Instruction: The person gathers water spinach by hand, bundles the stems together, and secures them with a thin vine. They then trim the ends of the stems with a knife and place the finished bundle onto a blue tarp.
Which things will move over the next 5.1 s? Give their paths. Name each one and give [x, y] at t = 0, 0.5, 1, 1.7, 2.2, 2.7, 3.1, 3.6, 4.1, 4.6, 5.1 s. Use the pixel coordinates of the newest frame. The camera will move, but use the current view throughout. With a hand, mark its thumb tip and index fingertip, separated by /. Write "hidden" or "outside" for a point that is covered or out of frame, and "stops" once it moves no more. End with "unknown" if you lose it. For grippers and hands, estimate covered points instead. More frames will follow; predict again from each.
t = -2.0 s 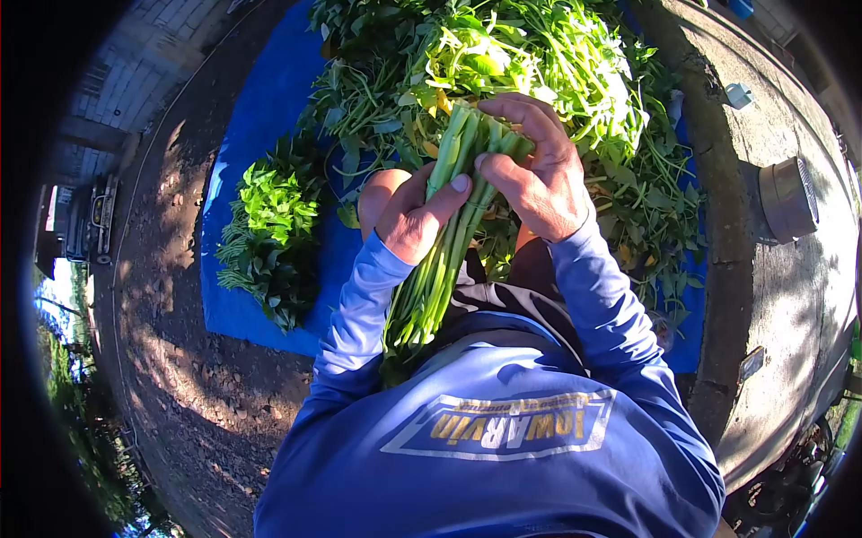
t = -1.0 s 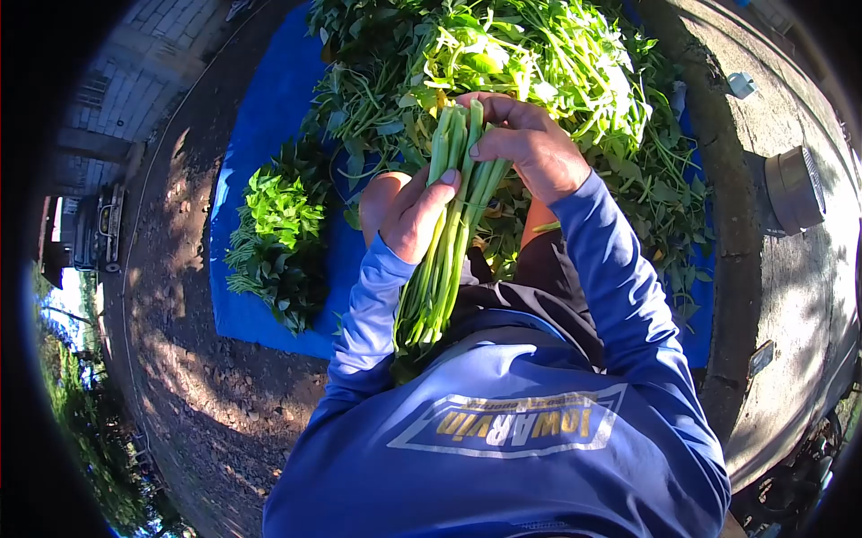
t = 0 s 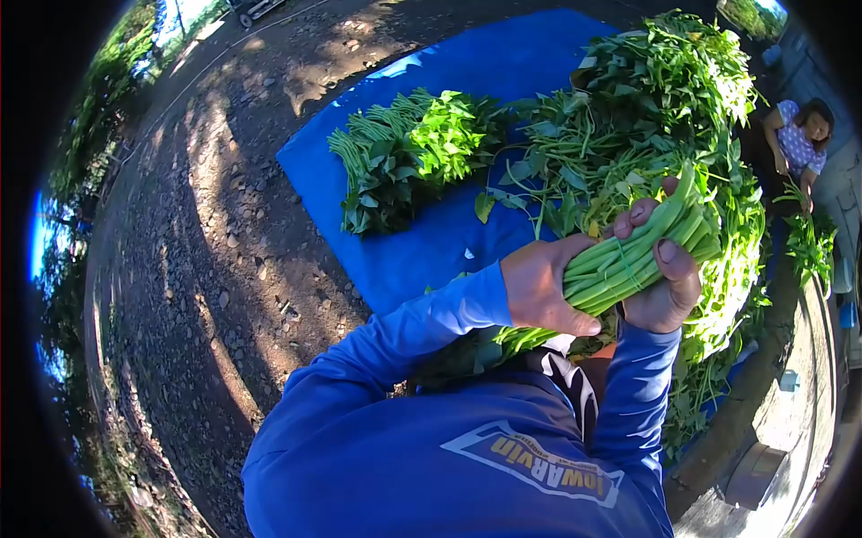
tied water spinach bundle: [593, 280] [325, 190] [284, 232] [231, 92] [396, 147] [395, 156] stops
left hand: [590, 337]/[607, 263] [345, 224]/[326, 163] [287, 219]/[263, 202] [250, 83]/[215, 71] [409, 179]/[406, 169] [682, 178]/[671, 159] [675, 230]/[671, 212] [671, 241]/[672, 220] [664, 238]/[661, 216] [661, 237]/[659, 220] [646, 250]/[638, 230]
right hand: [671, 253]/[662, 175] [561, 215]/[549, 186] [656, 236]/[652, 243] [690, 306]/[689, 303] [722, 355]/[723, 351] [734, 284]/[746, 286] [706, 236]/[729, 265] [710, 269]/[718, 277] [754, 264]/[749, 266] [859, 237]/[847, 225] [707, 284]/[719, 269]

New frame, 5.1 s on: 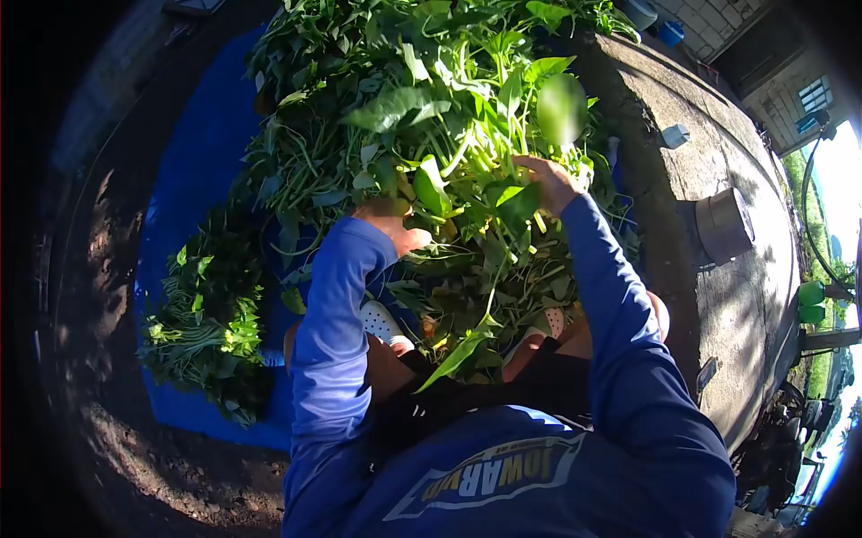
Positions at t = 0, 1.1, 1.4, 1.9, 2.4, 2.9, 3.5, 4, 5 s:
loose bunch of water spinach stems: hidden [559, 79] [639, 78] [502, 164] [472, 156] [461, 152] [385, 114] [383, 128] [459, 191]
left hand: [427, 239]/[404, 220] [423, 226]/[397, 205] [438, 216]/[416, 192] [507, 150]/[508, 171] [480, 147]/[488, 156] [468, 148]/[468, 153] [393, 113]/[407, 108] [395, 124]/[394, 116] [457, 191]/[465, 196]
right hand: [522, 180]/[521, 154] [585, 98]/[584, 104] [673, 122]/[656, 122] [512, 271]/[516, 252] [512, 272]/[499, 276] [492, 271]/[505, 240] [523, 255]/[518, 246] [496, 150]/[498, 148] [457, 229]/[456, 221]

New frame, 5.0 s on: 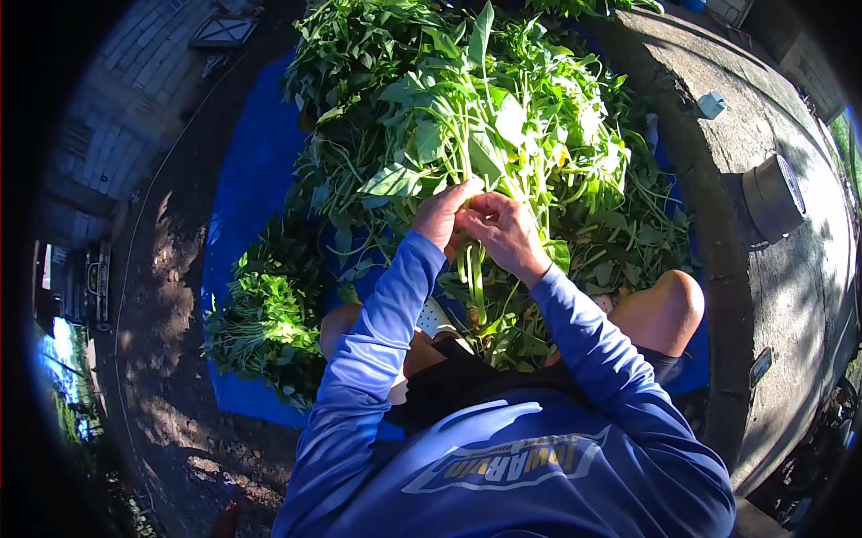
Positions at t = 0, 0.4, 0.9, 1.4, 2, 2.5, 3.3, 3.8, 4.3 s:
loose bunch of water spinach stems: [466, 182] [390, 198] [203, 83] [406, 128] [466, 207] [461, 203] [436, 188] [447, 165] [434, 175]
left hand: [463, 182]/[476, 185] [395, 205]/[391, 209] [188, 83]/[206, 97] [402, 115]/[416, 123] [463, 212]/[471, 223] [464, 196]/[473, 210] [421, 177]/[446, 189] [432, 127]/[453, 153] [426, 155]/[444, 183]
right hand: [466, 217]/[468, 209] [567, 114]/[554, 111] [585, 137]/[577, 120] [600, 142]/[601, 123] [483, 230]/[483, 210] [494, 228]/[491, 223] [555, 276]/[553, 264] [487, 282]/[472, 294] [491, 282]/[489, 291]

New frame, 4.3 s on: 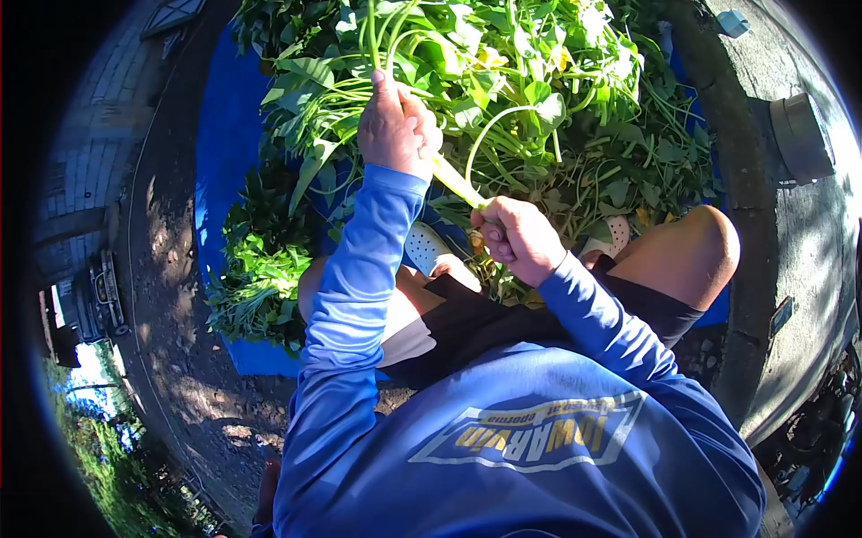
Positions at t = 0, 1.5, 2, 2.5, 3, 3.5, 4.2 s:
loose bunch of water spinach stems: [391, 94] [228, 124] [206, 131] [243, 116] [252, 113] [377, 129] [244, 118]
left hand: [376, 72]/[405, 102] [207, 121]/[244, 122] [191, 133]/[223, 132] [230, 115]/[262, 122] [240, 110]/[274, 118] [382, 130]/[409, 146] [237, 99]/[268, 141]
right hand: [482, 216]/[480, 228] [484, 131]/[494, 110] [524, 51]/outside [526, 68]/[554, 52] [571, 9]/[547, 15] [443, 150]/[437, 124] [540, 77]/[546, 68]

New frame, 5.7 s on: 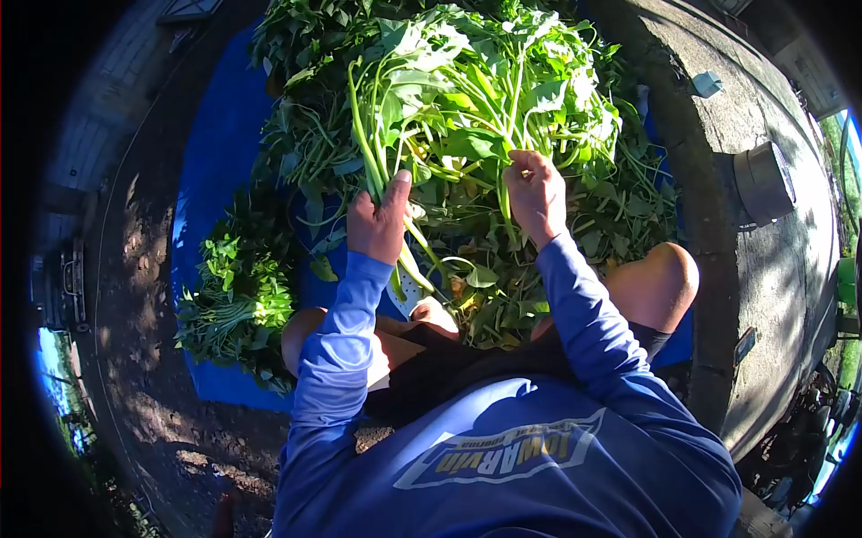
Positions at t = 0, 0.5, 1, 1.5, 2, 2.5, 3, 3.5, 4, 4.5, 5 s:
loose bunch of water spinach stems: [380, 182] [355, 158] [362, 161] [437, 171] [389, 178] [340, 162] [331, 155] [323, 133] [365, 143] [357, 153] [403, 152]
left hand: [404, 179]/[404, 199] [384, 145]/[377, 169] [395, 163]/[379, 191] [466, 178]/[462, 183] [394, 148]/[407, 159] [321, 122]/[339, 141] [311, 117]/[331, 136] [300, 110]/[324, 127] [365, 116]/[377, 142] [375, 127]/[386, 152] [427, 153]/[433, 164]
right hand: [512, 169]/[512, 159] [514, 167]/[513, 160] [578, 147]/[577, 129] [452, 159]/[446, 149] [480, 291]/[447, 272] [474, 299]/[470, 287] [461, 274]/[466, 257] [462, 316]/[458, 295] [501, 128]/[509, 128] [509, 109]/[522, 105] [511, 124]/[514, 117]

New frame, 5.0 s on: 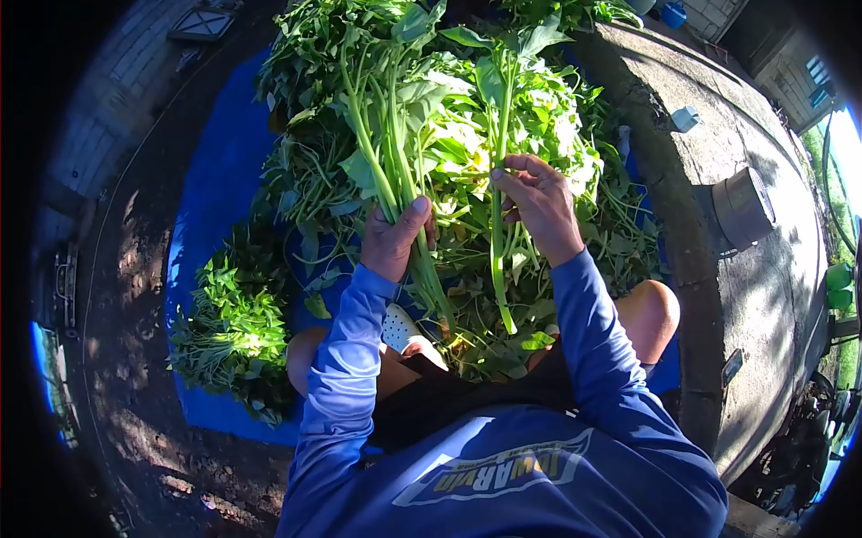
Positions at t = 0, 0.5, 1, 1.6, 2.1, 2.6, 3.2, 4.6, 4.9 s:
loose bunch of water spinach stems: [401, 199] [417, 227] [409, 232] [405, 224] [407, 228] [405, 233] [409, 241] [273, 216] [288, 219]
left hand: [423, 201]/[428, 211] [427, 234]/[430, 243] [433, 247]/[424, 251] [428, 232]/[420, 241] [436, 236]/[430, 243] [419, 229]/[428, 232] [420, 230]/[432, 236] [288, 201]/[293, 212] [309, 206]/[315, 218]
right hand: [497, 175]/[499, 168] [432, 225]/[431, 223] [514, 174]/[512, 175] [532, 185]/[534, 180] [552, 169]/[554, 156] [433, 267]/[433, 255] [435, 254]/[434, 249] [461, 190]/[454, 164] [480, 166]/[469, 154]

